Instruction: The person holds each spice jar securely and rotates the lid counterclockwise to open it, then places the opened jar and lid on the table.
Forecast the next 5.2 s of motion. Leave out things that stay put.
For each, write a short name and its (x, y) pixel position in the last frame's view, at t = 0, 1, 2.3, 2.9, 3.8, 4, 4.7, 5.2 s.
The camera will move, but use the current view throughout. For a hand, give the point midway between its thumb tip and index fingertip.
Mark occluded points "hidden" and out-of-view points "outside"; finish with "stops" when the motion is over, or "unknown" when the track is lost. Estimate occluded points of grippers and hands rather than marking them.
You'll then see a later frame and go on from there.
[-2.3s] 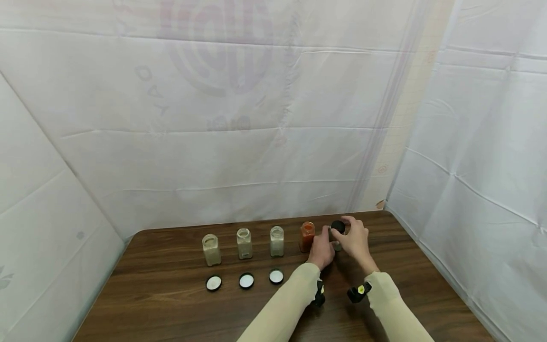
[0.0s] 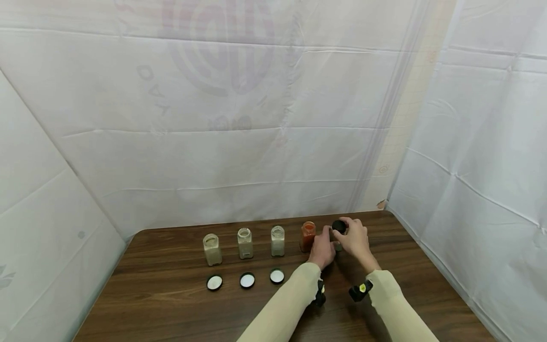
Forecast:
black jar lid with white liner: (339, 226) (340, 226) (341, 223) (349, 226) (356, 238) (358, 242) (353, 255) (342, 260)
right hand: (332, 226) (332, 225) (334, 222) (339, 224) (348, 237) (350, 242) (346, 256) (336, 261)

